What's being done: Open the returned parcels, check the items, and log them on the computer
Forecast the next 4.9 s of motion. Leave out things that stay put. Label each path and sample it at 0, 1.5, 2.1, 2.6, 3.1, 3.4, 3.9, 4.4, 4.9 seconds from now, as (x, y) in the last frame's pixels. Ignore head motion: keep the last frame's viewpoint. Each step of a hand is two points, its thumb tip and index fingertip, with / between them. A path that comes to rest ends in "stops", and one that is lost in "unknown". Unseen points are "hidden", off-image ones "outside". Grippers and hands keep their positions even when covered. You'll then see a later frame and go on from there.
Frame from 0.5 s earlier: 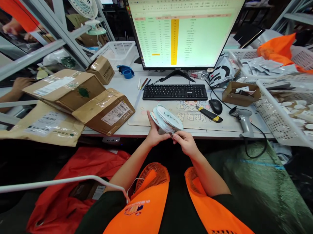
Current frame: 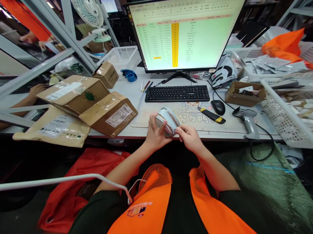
clear zip pouch with light blue trim: (167, 122) (167, 125) (154, 120) (140, 121) (140, 121) (140, 121) (140, 121) (145, 121) (150, 124)
beige adhesive bra cups: hidden (164, 130) (182, 110) (178, 126) (182, 135) (181, 134) (177, 136) (189, 124) (179, 121)
left hand: (172, 134)/(166, 121) (171, 142)/(160, 117) (160, 131)/(151, 107) (169, 126)/(174, 117) (176, 138)/(177, 122) (176, 136)/(178, 120) (173, 128)/(172, 121) (152, 130)/(142, 114) (151, 135)/(143, 120)
right hand: (176, 128)/(177, 136) (171, 136)/(163, 118) (186, 109)/(187, 103) (184, 131)/(189, 118) (191, 131)/(187, 124) (194, 132)/(188, 124) (185, 142)/(178, 120) (191, 126)/(190, 116) (182, 121)/(183, 116)

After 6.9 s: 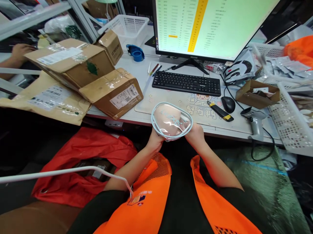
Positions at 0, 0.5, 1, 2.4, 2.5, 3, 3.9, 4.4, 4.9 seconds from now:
clear zip pouch with light blue trim: (172, 121) (164, 122) (160, 125) (162, 163) (163, 163) (159, 163) (164, 165) (166, 163) (158, 160)
beige adhesive bra cups: (170, 121) (162, 121) (157, 123) (160, 163) (162, 163) (157, 163) (162, 165) (164, 164) (156, 161)
left hand: (172, 136)/(164, 120) (167, 134)/(160, 122) (162, 134)/(157, 125) (162, 153)/(170, 140) (165, 152)/(174, 140) (157, 144)/(161, 141) (163, 150)/(169, 146) (162, 152)/(171, 141) (150, 144)/(151, 140)
right hand: (179, 124)/(183, 131) (174, 125)/(177, 127) (171, 125)/(173, 129) (172, 148)/(169, 144) (172, 147)/(172, 146) (178, 168)/(183, 169) (171, 152)/(175, 153) (171, 143)/(175, 145) (178, 168)/(180, 171)

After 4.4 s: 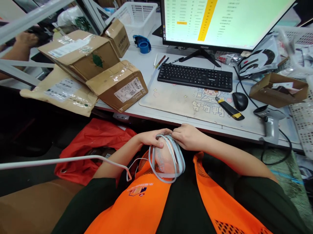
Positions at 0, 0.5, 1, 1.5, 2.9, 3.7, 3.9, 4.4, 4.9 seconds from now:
clear zip pouch with light blue trim: (167, 158) (159, 154) (184, 157) (172, 155) (187, 109) stops
beige adhesive bra cups: (165, 159) (158, 155) (183, 157) (171, 155) (187, 109) stops
left hand: (163, 147)/(173, 137) (152, 138)/(153, 134) (164, 143)/(169, 129) (166, 142)/(173, 130) (171, 76)/(170, 72) (164, 72)/(161, 66) (168, 74)/(164, 68) (170, 77)/(168, 71) (173, 79)/(171, 73)
right hand: (173, 139)/(176, 141) (178, 163)/(180, 166) (194, 132)/(192, 136) (193, 146)/(193, 151) (232, 100)/(234, 94) (234, 100)/(236, 94) (235, 100)/(238, 93) stops

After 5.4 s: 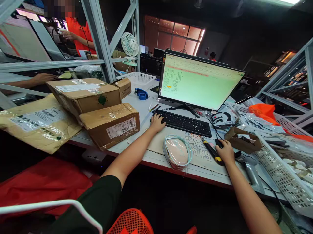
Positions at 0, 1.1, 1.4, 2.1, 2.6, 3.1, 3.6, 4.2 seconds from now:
left hand: (164, 123)/(163, 118) (165, 123)/(164, 119) (165, 123)/(164, 119) (167, 124)/(166, 119) (168, 125)/(167, 120) (168, 125)/(167, 120) (171, 122)/(171, 122) (177, 144)/(177, 140)

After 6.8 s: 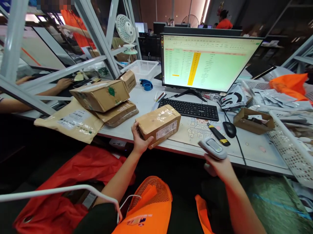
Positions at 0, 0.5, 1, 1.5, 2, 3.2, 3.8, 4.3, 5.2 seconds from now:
oblong taped cardboard box with label: (158, 125) (154, 125) (148, 122) (142, 126) (152, 123) (145, 118) (153, 125) (151, 123) (186, 129)
gray barcode scanner: (213, 150) (263, 152) (264, 149) stops
black and yellow utility knife: (219, 135) (219, 135) (216, 133) (214, 131) (196, 143) (216, 148) (178, 145) (175, 141) (195, 137)
left hand: (153, 135)/(137, 120) (134, 110)/(137, 110) (157, 132)/(157, 125) (148, 141)/(147, 127) (160, 136)/(158, 121) (144, 127)/(137, 122) (141, 126)/(143, 117) (159, 137)/(153, 127) (171, 141)/(170, 132)
right hand: (205, 154)/(207, 152) (259, 141)/(266, 147) (200, 115)/(201, 112) (214, 130)/(216, 128) (199, 147)/(197, 138) (218, 152)/(217, 147) (181, 149)/(178, 142) (181, 144)/(178, 137) (197, 141)/(196, 134)

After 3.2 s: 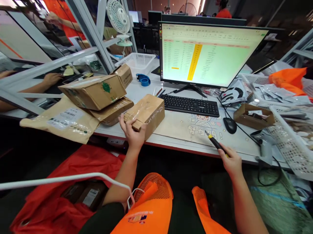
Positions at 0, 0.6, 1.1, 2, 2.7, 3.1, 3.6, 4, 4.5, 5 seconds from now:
oblong taped cardboard box with label: (145, 116) (154, 124) (151, 121) (186, 127) (185, 129) (186, 129) (189, 129) stops
black and yellow utility knife: (217, 144) (181, 144) (176, 139) (196, 135) (198, 130) (254, 124) (210, 131) (224, 129) (228, 131) (222, 126)
left hand: (144, 126)/(136, 121) (141, 125)/(142, 116) (161, 136)/(153, 126) (173, 140)/(171, 131) (172, 137)/(171, 131) (175, 139)/(174, 133) (182, 143)/(181, 137) stops
right hand: (220, 150)/(219, 144) (184, 148)/(180, 141) (183, 143)/(180, 136) (202, 140)/(199, 132) (204, 134)/(205, 127) (252, 130)/(253, 125) (215, 134)/(214, 129) (228, 131)/(231, 128) (232, 135)/(230, 128) (226, 129)/(226, 123)

